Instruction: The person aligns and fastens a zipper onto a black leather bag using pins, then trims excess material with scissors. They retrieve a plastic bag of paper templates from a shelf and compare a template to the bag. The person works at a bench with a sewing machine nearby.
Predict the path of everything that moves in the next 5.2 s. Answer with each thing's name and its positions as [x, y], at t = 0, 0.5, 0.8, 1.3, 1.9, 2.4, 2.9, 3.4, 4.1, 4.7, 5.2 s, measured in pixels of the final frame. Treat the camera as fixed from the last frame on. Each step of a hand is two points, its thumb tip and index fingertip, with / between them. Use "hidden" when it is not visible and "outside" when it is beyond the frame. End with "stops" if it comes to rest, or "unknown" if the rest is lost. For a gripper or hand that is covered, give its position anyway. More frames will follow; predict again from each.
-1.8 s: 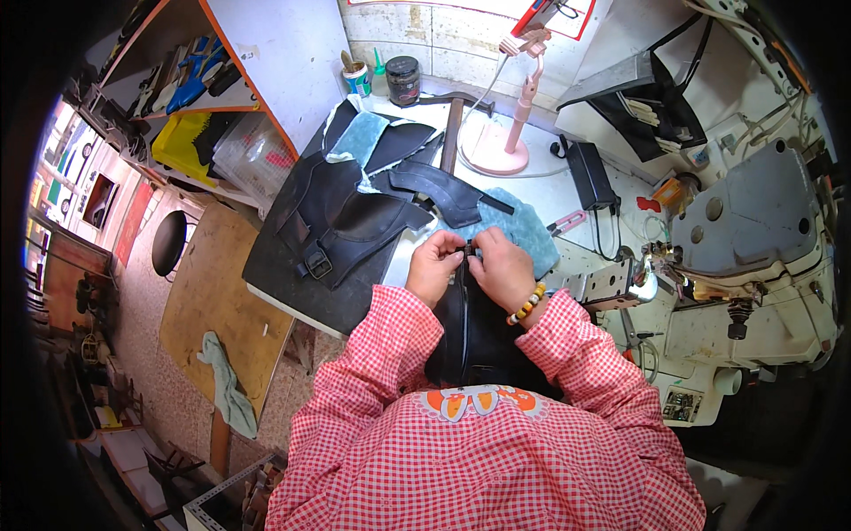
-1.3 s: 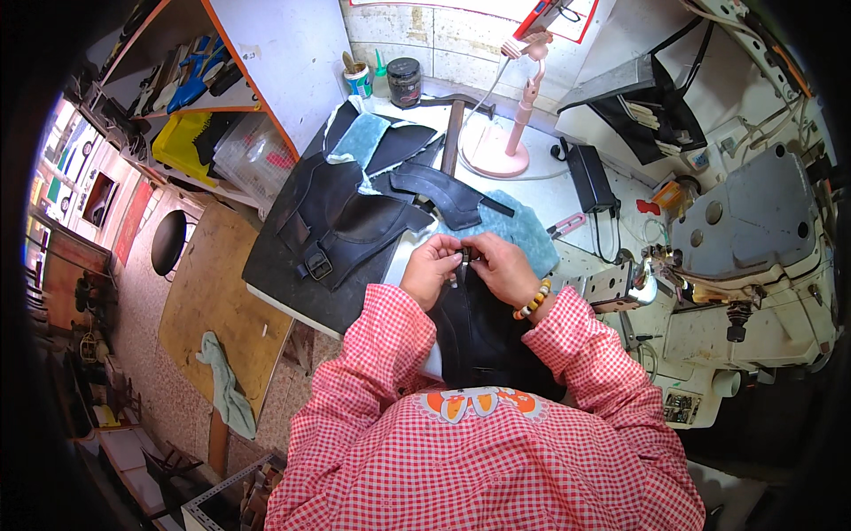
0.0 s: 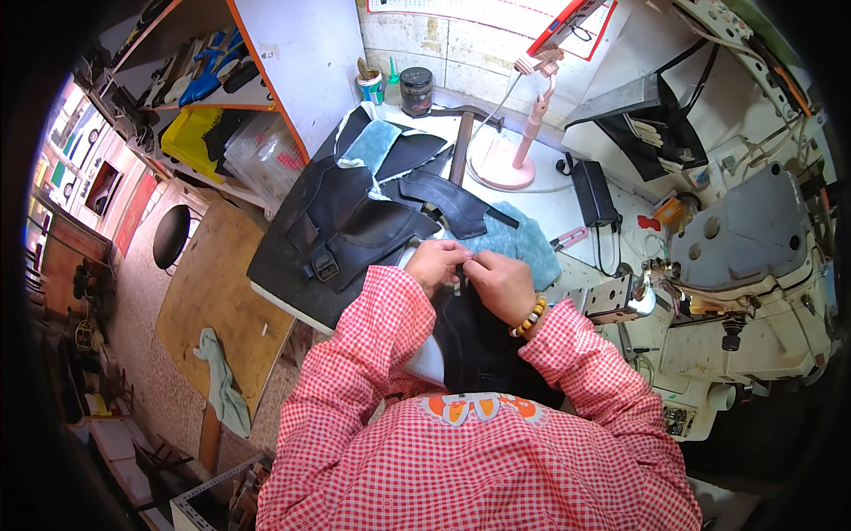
black leather piece with zipper and buckle: [484, 346] [484, 349] [489, 353] [496, 375] [499, 323] [500, 321] [500, 324] [499, 321] [489, 342] [488, 348] [491, 339]
left hand: [467, 252]/[469, 254] [468, 248]/[467, 254] [469, 246]/[465, 250] [473, 239]/[465, 241] [454, 261]/[452, 243] [450, 392]/[454, 384] [448, 394]/[457, 386] [451, 393]/[461, 385] [445, 390]/[462, 383] [454, 300]/[445, 274] [477, 270]/[476, 270]
right hand: [472, 271]/[472, 269] [474, 281]/[475, 276] [470, 277]/[469, 273] [469, 340]/[472, 337] [451, 375]/[454, 369] [450, 370]/[454, 368] [449, 372]/[451, 365] [452, 357]/[456, 354] [460, 284]/[460, 278] [468, 270]/[475, 269] [474, 255]/[480, 254]

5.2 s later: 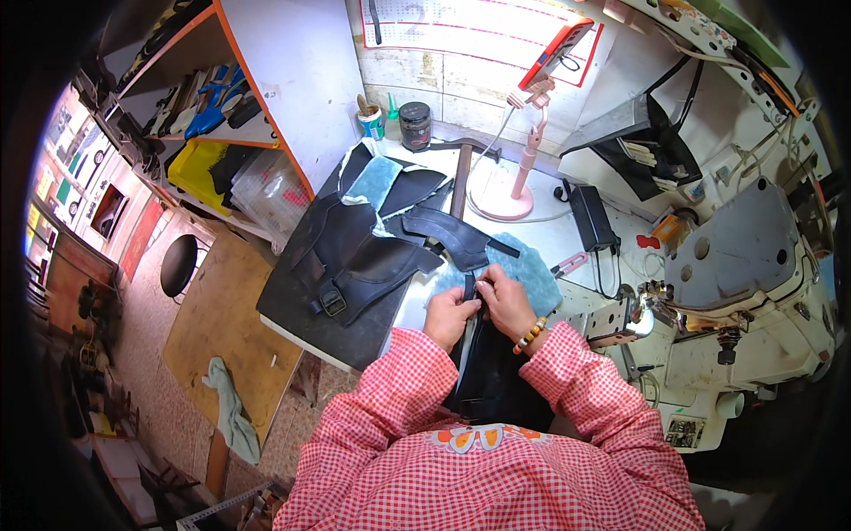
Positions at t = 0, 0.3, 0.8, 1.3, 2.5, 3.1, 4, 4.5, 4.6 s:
left hand: [480, 300]/[479, 301] [480, 302]/[482, 302] [480, 288]/[480, 288] [483, 289]/[477, 294] [477, 283]/[474, 286] [479, 288]/[477, 288] [471, 288]/[471, 290] [469, 281]/[468, 285] [470, 280]/[472, 284]
right hand: [477, 286]/[482, 285] [477, 276]/[479, 276] [482, 273]/[486, 272] [485, 270]/[488, 269] [482, 271]/[485, 273] [485, 276]/[487, 279] [481, 281]/[485, 279] [478, 288]/[482, 284] [477, 287]/[481, 282]

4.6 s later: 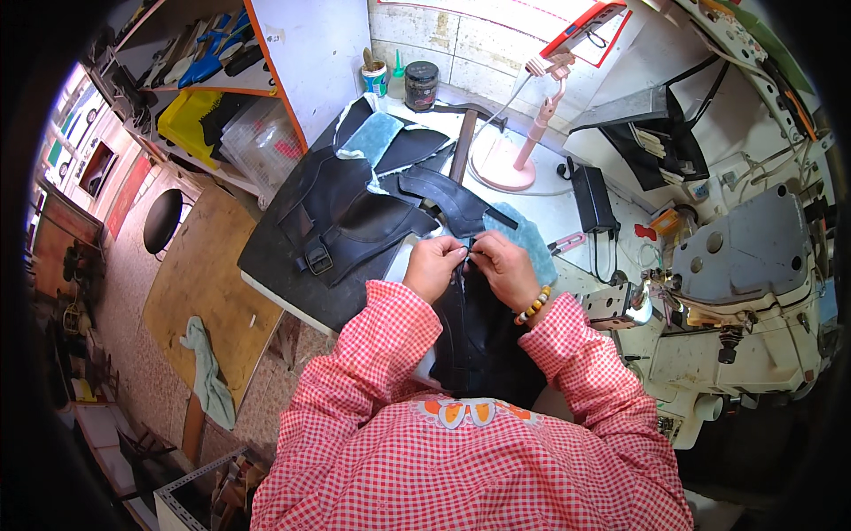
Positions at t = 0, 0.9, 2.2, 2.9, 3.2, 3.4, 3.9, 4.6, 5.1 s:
black leather piece with zipper and buckle: [484, 337] [488, 299] [488, 317] [482, 335] [485, 328] [488, 332] [485, 341] stops
left hand: [464, 247]/[466, 252] [460, 212]/[452, 214] [447, 372]/[433, 323] [456, 369]/[430, 312] [457, 368]/[430, 311] [459, 319]/[444, 271] [473, 274]/[472, 258] [473, 264]/[475, 248] [474, 258]/[476, 248]
right hand: [472, 255]/[477, 251] [451, 352]/[456, 350] [439, 364]/[447, 362] [467, 272]/[468, 272] [468, 249]/[469, 243] [470, 255]/[474, 248] [476, 259]/[481, 253] [473, 254]/[479, 254] [479, 240]/[481, 242]

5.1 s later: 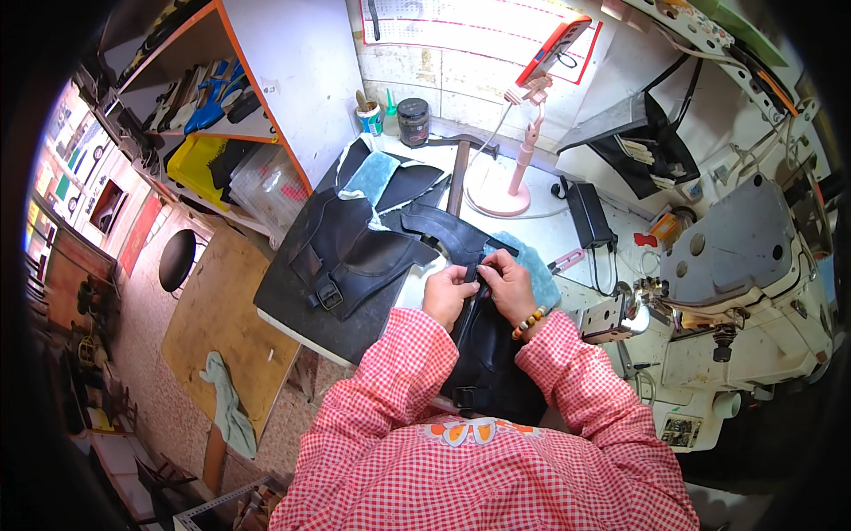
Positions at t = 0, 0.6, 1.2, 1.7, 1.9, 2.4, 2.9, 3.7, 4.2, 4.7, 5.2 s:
left hand: [477, 284]/[478, 274] [479, 285]/[479, 275] [479, 283]/[480, 276] [475, 273]/[479, 280] [475, 273]/[477, 280] [473, 269]/[470, 271] [474, 277]/[469, 280] [472, 277]/[468, 280] [472, 272]/[469, 276] [472, 272]/[469, 275] [471, 263]/[477, 265]

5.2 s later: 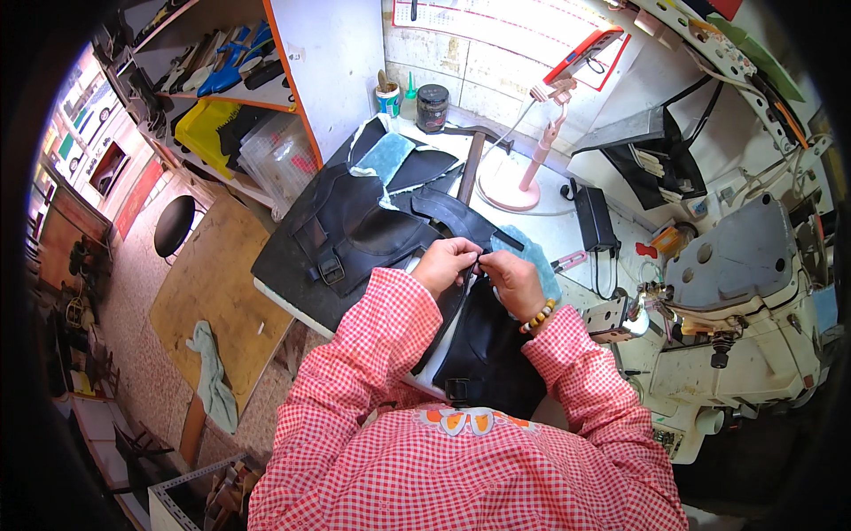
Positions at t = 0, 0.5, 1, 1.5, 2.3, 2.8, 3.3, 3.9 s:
black leather piece with zipper and buckle: [488, 349] [488, 349] [485, 326] [482, 325] [462, 339] [470, 345] [473, 338] [480, 332]
orange-handled scissors: [620, 374] [620, 374] [620, 374] [620, 374] [620, 374] [620, 374] [620, 374] [614, 396]
left hand: [477, 252]/[482, 255] [487, 249]/[480, 259] [463, 233]/[451, 238] [459, 309]/[473, 281] [379, 349]/[379, 335] [407, 379]/[414, 372] [404, 331]/[416, 341] [408, 329]/[411, 320]
right hand: [482, 267]/[481, 262] [480, 263]/[486, 260] [438, 365]/[443, 360] [433, 354]/[439, 350] [493, 347]/[494, 328] [490, 325]/[493, 309] [601, 382]/[606, 363] [617, 431]/[630, 398]

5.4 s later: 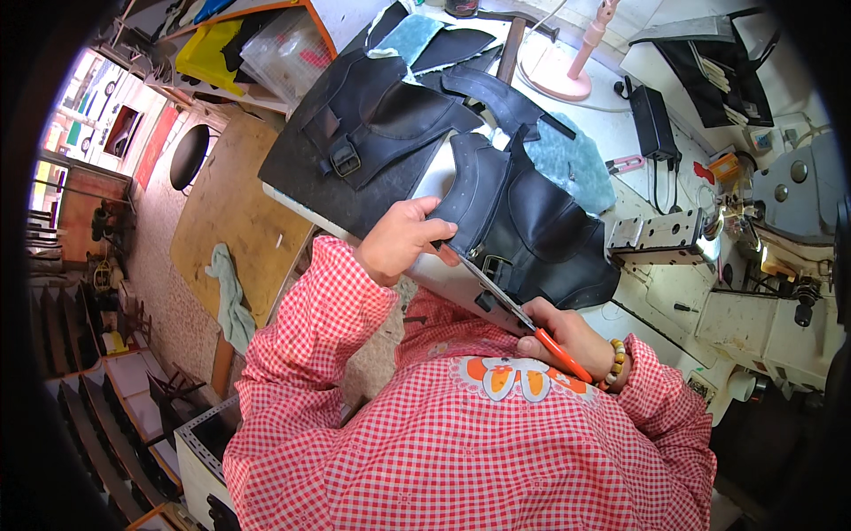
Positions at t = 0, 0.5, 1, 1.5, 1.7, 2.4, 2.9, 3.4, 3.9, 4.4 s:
black leather piece with zipper and buckle: [523, 228] [523, 230] [525, 230] [524, 232] [525, 232] [517, 241] [512, 217] [490, 220] [471, 204] [466, 202]
orange-handled scissors: [528, 323] [532, 326] [529, 322] [529, 324] [529, 323] [600, 351] [664, 339] [670, 335] stops
left hand: [454, 227]/[466, 216] [456, 227]/[469, 217] [458, 229]/[471, 216] [458, 230]/[472, 220] [458, 230]/[472, 222] [441, 241]/[442, 220] [468, 127]/[502, 79] [519, 207]/[538, 183] [501, 313]/[514, 291] [507, 313]/[521, 297]
right hand: [514, 347]/[520, 318] [516, 346]/[520, 325] [516, 348]/[524, 317] [514, 349]/[523, 318] [514, 352]/[524, 320] [573, 375]/[592, 338] [650, 352]/[675, 336] [660, 350]/[680, 336] [533, 283]/[521, 255] [526, 289]/[520, 257]

